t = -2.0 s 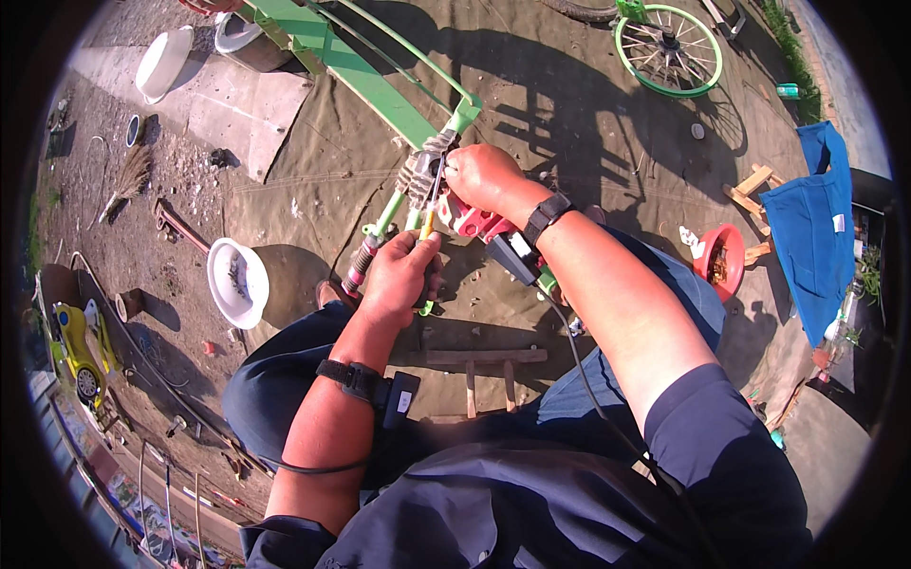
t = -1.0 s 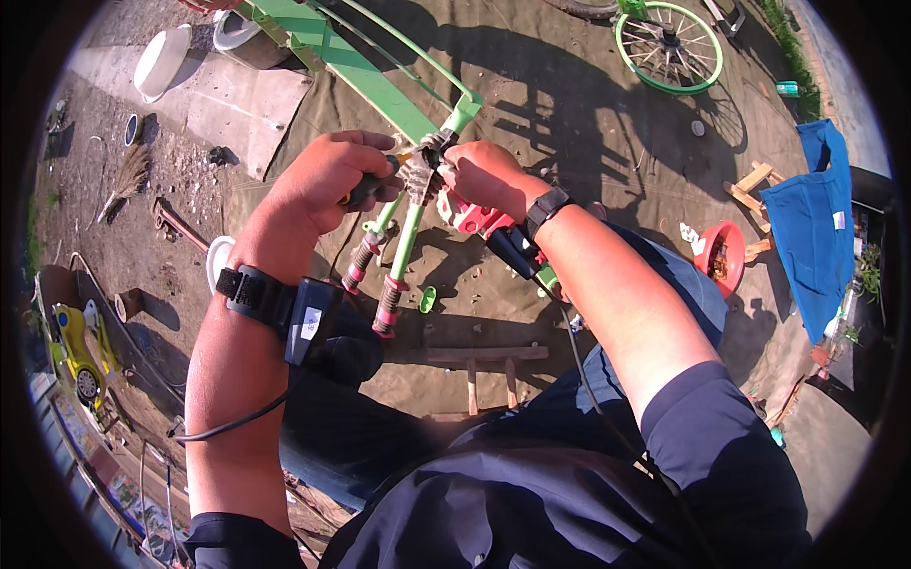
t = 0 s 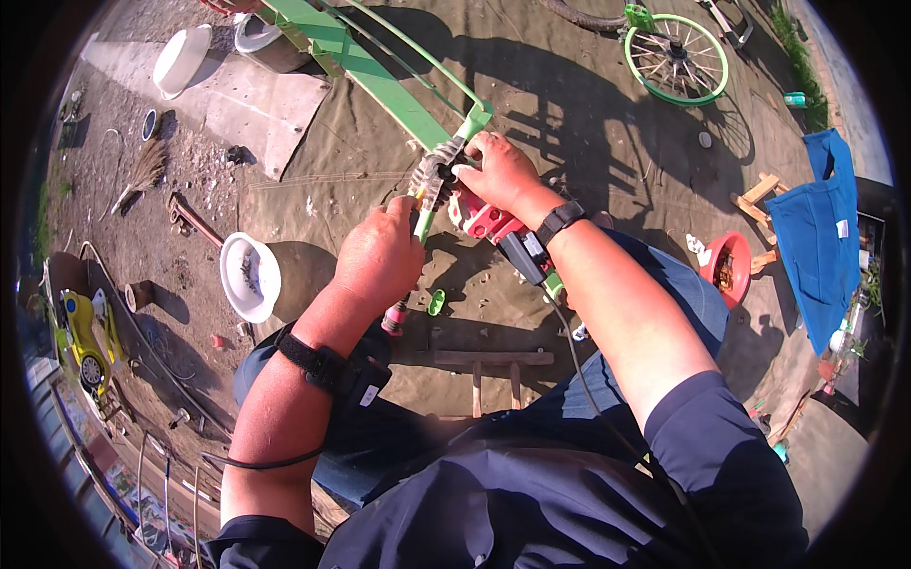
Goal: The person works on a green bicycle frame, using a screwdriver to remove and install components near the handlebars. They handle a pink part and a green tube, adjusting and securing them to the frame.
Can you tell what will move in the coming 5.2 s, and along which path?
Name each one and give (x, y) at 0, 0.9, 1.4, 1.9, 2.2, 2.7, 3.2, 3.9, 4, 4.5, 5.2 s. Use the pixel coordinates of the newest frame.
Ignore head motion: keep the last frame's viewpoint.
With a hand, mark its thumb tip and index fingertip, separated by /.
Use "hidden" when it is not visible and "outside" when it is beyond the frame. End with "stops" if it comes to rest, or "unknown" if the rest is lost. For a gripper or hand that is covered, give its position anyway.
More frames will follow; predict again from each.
yellow and black screwdriver: (400, 185) (399, 218) (402, 220) (401, 217) (401, 215) (366, 225) (368, 231) (280, 181) (227, 193) (202, 233) (197, 234)
green cycle frame with handlebars: (403, 107) (402, 106) (401, 104) (401, 102) (399, 105) (395, 113) (385, 118) (369, 126) (369, 126) (366, 115) (372, 100)
pink and black handlebar grip: (394, 319) (394, 319) (394, 319) (394, 319) (394, 319) (394, 319) (394, 319) (394, 319) (394, 319) (411, 282) (427, 277)
left hand: (407, 240)/(405, 208) (426, 245)/(411, 242) (431, 238)/(413, 240) (430, 239)/(413, 237) (428, 236)/(413, 238) (401, 238)/(392, 243) (400, 241)/(394, 250) (291, 198)/(301, 199) (252, 204)/(262, 202) (226, 225)/(230, 228) (222, 221)/(225, 225)
right hand: (458, 170)/(472, 159) (451, 140)/(459, 148) (453, 149)/(461, 160) (455, 148)/(460, 159) (458, 150)/(460, 158) (462, 176)/(467, 183) (460, 196)/(463, 205) (463, 245)/(468, 233) (444, 288)/(447, 262) (408, 324)/(407, 317) (407, 313)/(414, 313)

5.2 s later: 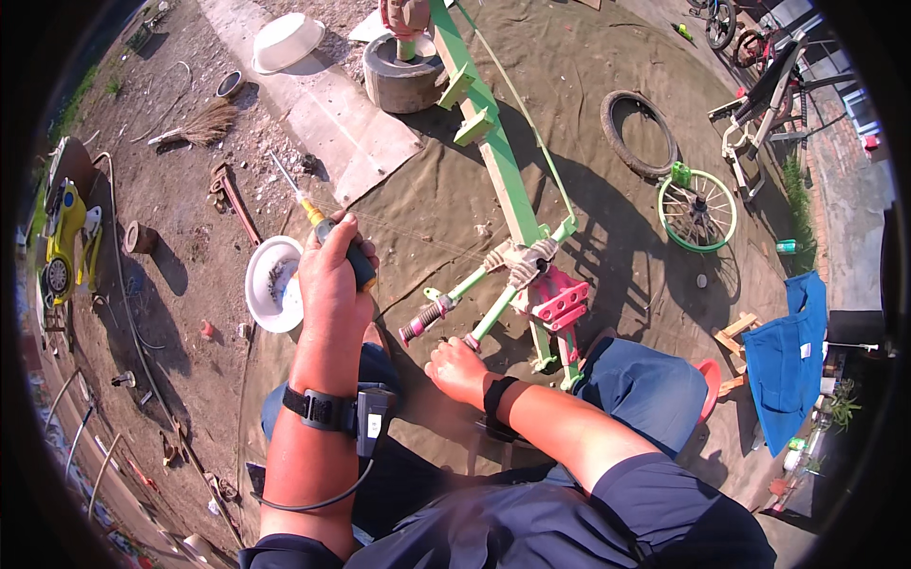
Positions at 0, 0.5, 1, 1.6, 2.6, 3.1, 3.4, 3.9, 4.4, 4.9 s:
yellow and black screwdriver: (313, 215) (389, 227) (487, 265) (562, 277) (494, 221) (502, 265) (511, 295) (509, 296) (499, 275) (474, 248)
green cycle frame with handlebars: (510, 185) (555, 177) (594, 181) (596, 180) (570, 184) (577, 202) (586, 228) (582, 230) (560, 224) (547, 218)
pink and black handlebar grip: (424, 319) (424, 319) (424, 319) (424, 319) (491, 246) (497, 289) (501, 313) (506, 316) (510, 319) (516, 320)
pink and black handlebar grip: (468, 344) (519, 322) (597, 276) (653, 222) (614, 211) (603, 258) (601, 297) (603, 300) (600, 295) (599, 293)
left hand: (350, 218)/(346, 223) (407, 258)/(395, 254) (497, 301)/(489, 293) (575, 306)/(578, 292) (513, 249)/(511, 232) (519, 292)/(518, 286) (526, 331)/(520, 318) (527, 334)/(523, 317) (512, 316)/(501, 293) (495, 284)/(479, 271)
right hand: (437, 372)/(442, 373) (486, 356)/(488, 354) (585, 280)/(588, 267) (634, 225)/(641, 214) (589, 211)/(602, 199) (577, 265)/(593, 249) (579, 305)/(594, 285) (584, 311)/(594, 286) (584, 306)/(596, 273) (583, 292)/(584, 269)

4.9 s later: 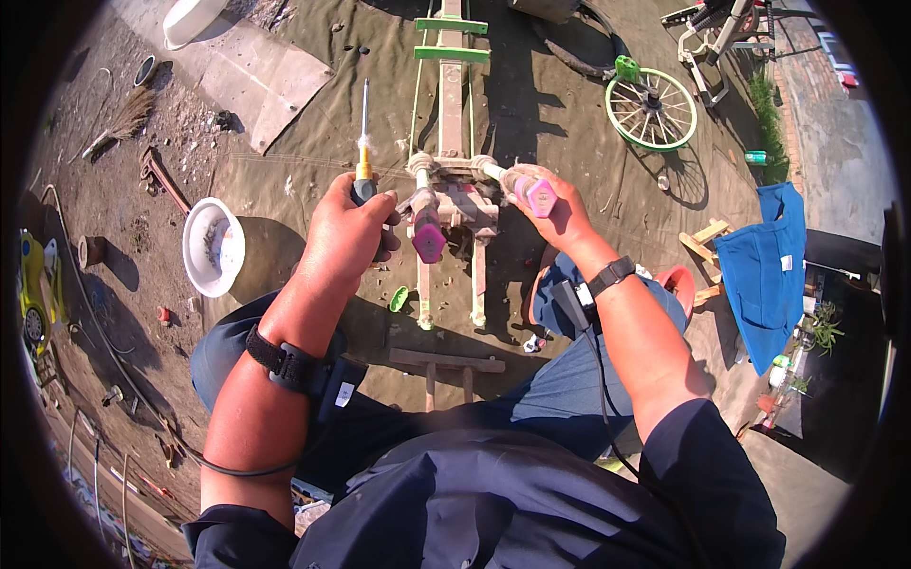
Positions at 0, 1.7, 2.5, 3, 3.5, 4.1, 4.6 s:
yellow and black screwdriver: (363, 159) (355, 238) stops
green cycle frame with handlebars: (451, 114) (455, 105) (463, 78) (462, 79) (459, 90) (464, 79) (467, 81)
pink and black handlebar grip: (427, 232) (427, 235) (422, 238) (422, 239) (414, 263) (423, 245) (423, 252)
pink and black handlebar grip: (532, 193) (534, 200) (517, 207) (518, 218) stops
left hand: (392, 195)/(379, 184) (417, 209)/(416, 217) (447, 250)/(438, 259) (429, 243)/(435, 248) (437, 278)/(421, 285) (440, 251)/(436, 260) (440, 260)/(435, 268)
right hand: (513, 194)/(513, 168) (529, 165)/(512, 178) (504, 211)/(508, 216) (506, 221)/(507, 228) (503, 232)/(501, 237) (503, 223)/(504, 229) (499, 224)/(500, 229)

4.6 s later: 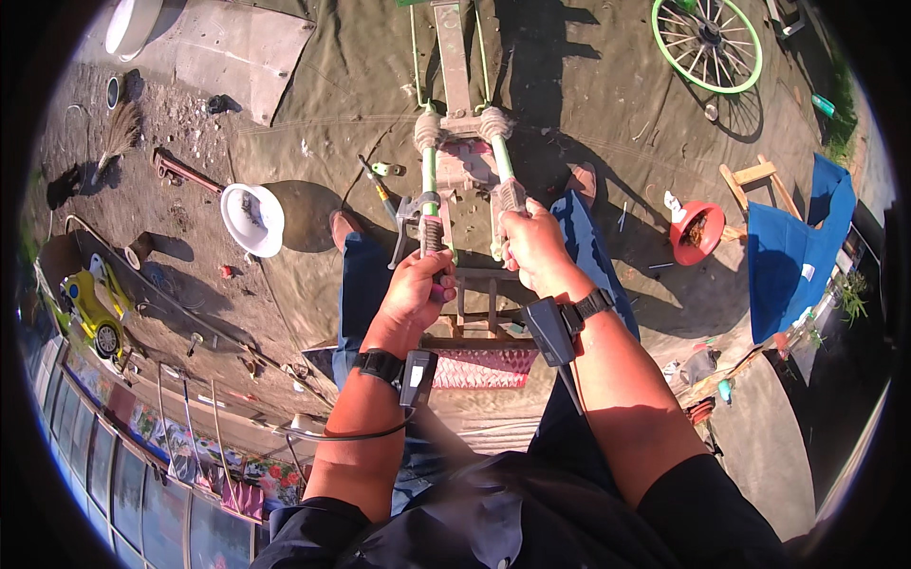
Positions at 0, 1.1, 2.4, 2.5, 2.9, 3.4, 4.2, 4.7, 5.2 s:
green cycle frame with handlebars: (455, 64) (449, 67) (422, 82) (421, 85) (439, 101) (449, 109) (473, 85) (457, 69) (457, 64)
pink and black handlebar grip: (431, 248) (432, 266) (304, 222) (308, 202) (302, 179) (46, 180) hidden hidden hidden
pink and black handlebar grip: (515, 212) (513, 207) (526, 218) (525, 217) (524, 202) (504, 194) (521, 190) (508, 185) (500, 181)
left hand: (447, 251)/(444, 255) (446, 272)/(446, 273) (275, 216)/(310, 191) (286, 201)/(311, 182) (312, 184)/(315, 173) (79, 297)/(76, 215) (520, 210)/(499, 184) (492, 204)/(484, 184) (483, 204)/(483, 185)
right hand: (500, 214)/(503, 212) (499, 211)/(501, 207) (525, 202)/(524, 207) (529, 203)/(522, 206) (535, 178)/(519, 186) (556, 193)/(551, 161) (554, 226)/(552, 192) (541, 167)/(532, 156) (487, 150)/(471, 144)

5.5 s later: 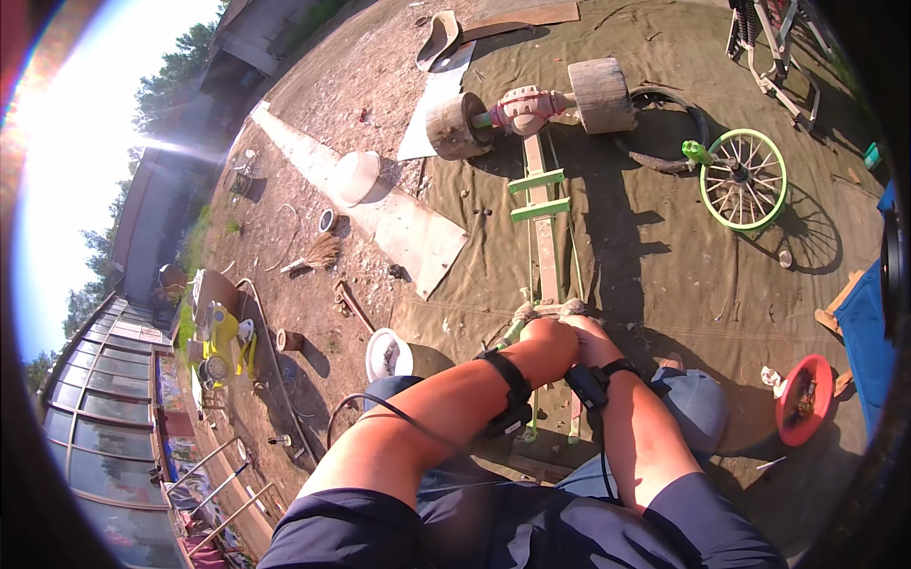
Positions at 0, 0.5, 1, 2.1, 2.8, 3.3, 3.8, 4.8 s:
green cycle frame with handlebars: (547, 256) (556, 260) (567, 259) (566, 259) (572, 258) (569, 259) (573, 257) (560, 258)
pink and black handlebar grip: (568, 343) (559, 336) (546, 333) (542, 336) (535, 340) (533, 341) (533, 343) (520, 365)
left hand: (552, 364)/(556, 356) (542, 361)/(547, 340) (553, 351)/(542, 346) (527, 366)/(541, 332) (554, 353)/(545, 351) (527, 372)/(535, 339) (536, 370)/(535, 340) (534, 380)/(520, 348)

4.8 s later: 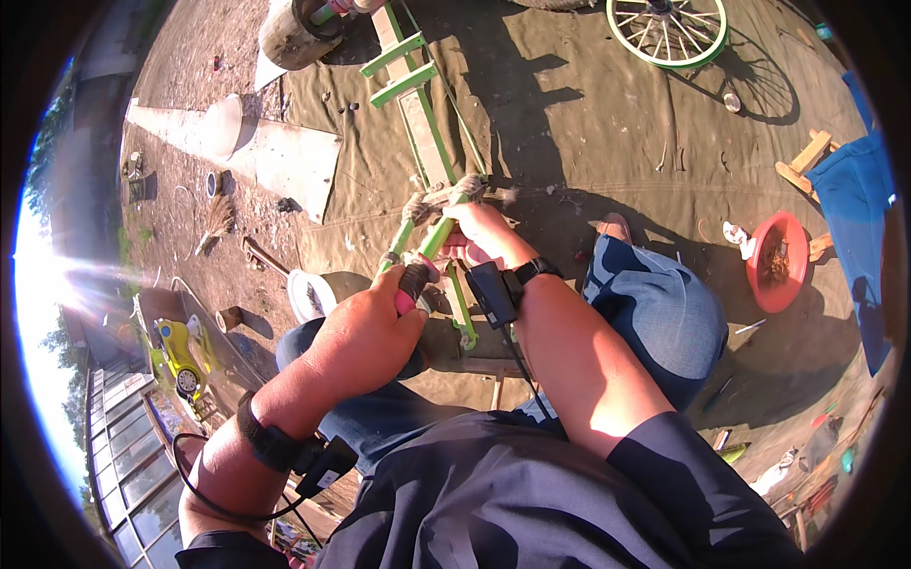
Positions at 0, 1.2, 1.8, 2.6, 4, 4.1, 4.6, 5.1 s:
green cycle frame with handlebars: (426, 139) (381, 166) (368, 171) (384, 165) stops
pink and black handlebar grip: (408, 289) (129, 150) (142, 169) hidden hidden hidden hidden hidden
left hand: (416, 315)/(395, 274) (176, 294)/(175, 273) (381, 279)/(379, 265) (390, 284)/(403, 269) (383, 273)/(385, 260) stops
right hand: (447, 207)/(439, 215) (490, 135)/(504, 113) (457, 257)/(457, 219) (479, 235)/(471, 208) (507, 137)/(506, 129) (519, 142)/(515, 132) (496, 150)/(501, 145) (495, 150)/(499, 153)

